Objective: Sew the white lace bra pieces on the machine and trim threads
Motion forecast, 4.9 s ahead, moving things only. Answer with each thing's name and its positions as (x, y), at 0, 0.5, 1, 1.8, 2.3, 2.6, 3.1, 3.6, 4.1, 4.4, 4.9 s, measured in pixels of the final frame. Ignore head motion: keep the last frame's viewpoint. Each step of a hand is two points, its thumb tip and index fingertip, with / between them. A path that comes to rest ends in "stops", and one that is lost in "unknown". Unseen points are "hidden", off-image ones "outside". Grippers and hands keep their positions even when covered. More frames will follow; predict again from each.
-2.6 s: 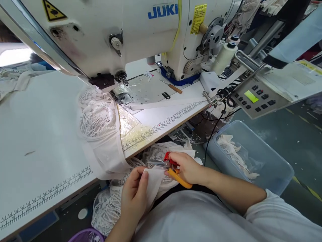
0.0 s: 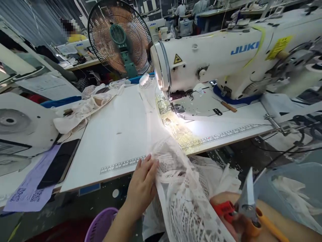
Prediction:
orange and red handled scissors: (248, 215) (198, 170) (180, 215) (186, 169) (176, 165) (172, 163) (172, 165) (188, 156) (201, 192) (195, 192) (206, 177)
white lace bra: (184, 195) (164, 185) (169, 185) (182, 195) (194, 191) (194, 191) (196, 190) (191, 191) (181, 199) (179, 202) (186, 198)
white lace bra: (150, 104) (158, 116) (162, 122) stops
right hand: (231, 234)/(229, 228) (190, 174)/(193, 170) (192, 219)/(191, 212) (195, 172)/(198, 170) (184, 169)/(190, 166) (181, 170)/(187, 164) (181, 170)/(187, 166) (184, 178)/(190, 165) (202, 213)/(210, 202) (194, 215)/(202, 202) (198, 191)/(208, 184)

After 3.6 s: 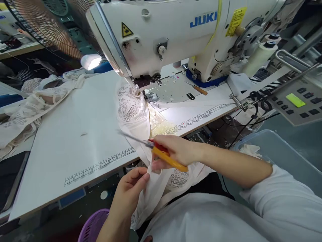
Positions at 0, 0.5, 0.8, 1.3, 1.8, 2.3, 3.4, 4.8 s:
orange and red handled scissors: (157, 149) (177, 179) (170, 181) (179, 164) (182, 168) (171, 181) (192, 173) (184, 167)
white lace bra: (158, 185) (153, 193) (151, 196) (158, 190) (164, 186) (160, 196) (160, 193) (166, 190)
left hand: (150, 173)/(150, 174) (148, 178)/(147, 184) (148, 179)/(144, 187) (152, 181)/(152, 185) (153, 185)/(157, 184) (152, 186)/(157, 190) (141, 181)/(141, 169) (165, 162)/(160, 171)
right hand: (153, 172)/(161, 157) (177, 198)/(185, 186) (169, 203)/(178, 188) (171, 180)/(181, 170) (179, 174)/(179, 168) (175, 186)/(171, 178) (185, 183)/(188, 178) (184, 187)/(192, 170)

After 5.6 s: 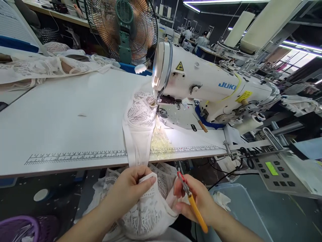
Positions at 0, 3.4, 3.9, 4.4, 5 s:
orange and red handled scissors: (188, 191) (144, 149) (144, 185) (136, 158) (140, 145)
white lace bra: (139, 121) (102, 170) (104, 186) (105, 203) (135, 184)
white lace bra: hidden (128, 103) (132, 125) (142, 116) (142, 116)
right hand: (174, 208)/(177, 195) (139, 164)/(147, 156) (153, 223)/(161, 225) (140, 164)/(146, 161) (149, 157)/(151, 155)

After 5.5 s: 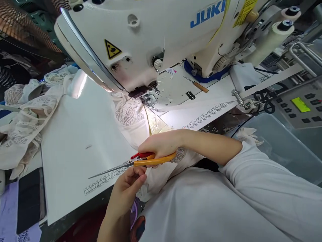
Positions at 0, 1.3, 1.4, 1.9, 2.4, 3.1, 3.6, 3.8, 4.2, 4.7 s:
orange and red handled scissors: (137, 161) (162, 175) (167, 179) (160, 179) (161, 176) (164, 171) (155, 169) (166, 166) (190, 149) (167, 181)
white lace bra: (158, 175) (148, 188) (147, 190) (146, 190) (148, 189) (151, 183) (160, 185) (159, 185) (165, 175) (157, 191)
left hand: (147, 174)/(143, 180) (136, 180)/(139, 182) (136, 181)/(139, 184) (141, 180)/(142, 188) (140, 178)/(142, 188) (143, 175)/(146, 182) (150, 176)/(148, 168) (148, 182)/(150, 180) (145, 185)/(147, 192) (149, 196)/(153, 197)
right hand: (151, 167)/(153, 159) (163, 198)/(168, 177) (172, 202)/(177, 182) (160, 199)/(169, 184) (160, 195)/(169, 183) (164, 190)/(173, 174) (155, 179)/(156, 170) (168, 172)/(168, 166) (189, 153)/(188, 150) (166, 191)/(163, 182)

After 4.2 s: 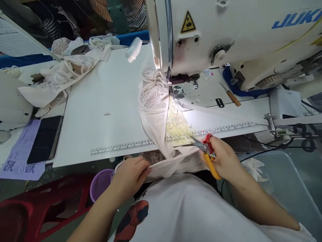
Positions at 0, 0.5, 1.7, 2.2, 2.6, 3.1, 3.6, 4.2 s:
orange and red handled scissors: (206, 151) (171, 172) (187, 187) (187, 197) (185, 199) (187, 192) (190, 187) (185, 204)
white lace bra: (172, 165) (158, 177) (169, 208) (169, 213) (162, 215) (164, 206) (166, 204) (157, 214)
left hand: (149, 167)/(148, 174) (150, 178)/(152, 181) (164, 193)/(166, 178) (170, 198)/(175, 200) (168, 201)/(169, 203) (170, 193)/(168, 195) (173, 193)/(169, 192) (164, 190)/(159, 193)
right hand: (203, 155)/(204, 151) (166, 181)/(166, 171) (168, 202)/(173, 189) (168, 199)/(175, 195) (185, 225)/(186, 201) (186, 219)/(197, 197) (187, 206)/(199, 195) (183, 207)/(179, 199)

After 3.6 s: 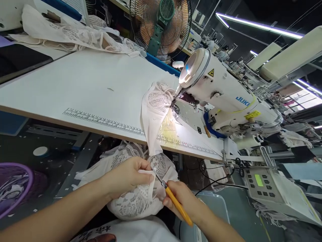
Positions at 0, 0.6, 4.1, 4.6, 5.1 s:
orange and red handled scissors: (167, 188) (159, 201) (143, 175) (152, 179) (150, 176)
white lace bra: (155, 110) (155, 110) (133, 154) (131, 164) (124, 191)
left hand: (157, 178)/(150, 181) (150, 171)/(141, 176) unknown
right hand: (161, 204)/(171, 200) (155, 206)/(154, 194) (143, 187)/(142, 183) (151, 206)/(162, 196) (157, 186)/(160, 181)

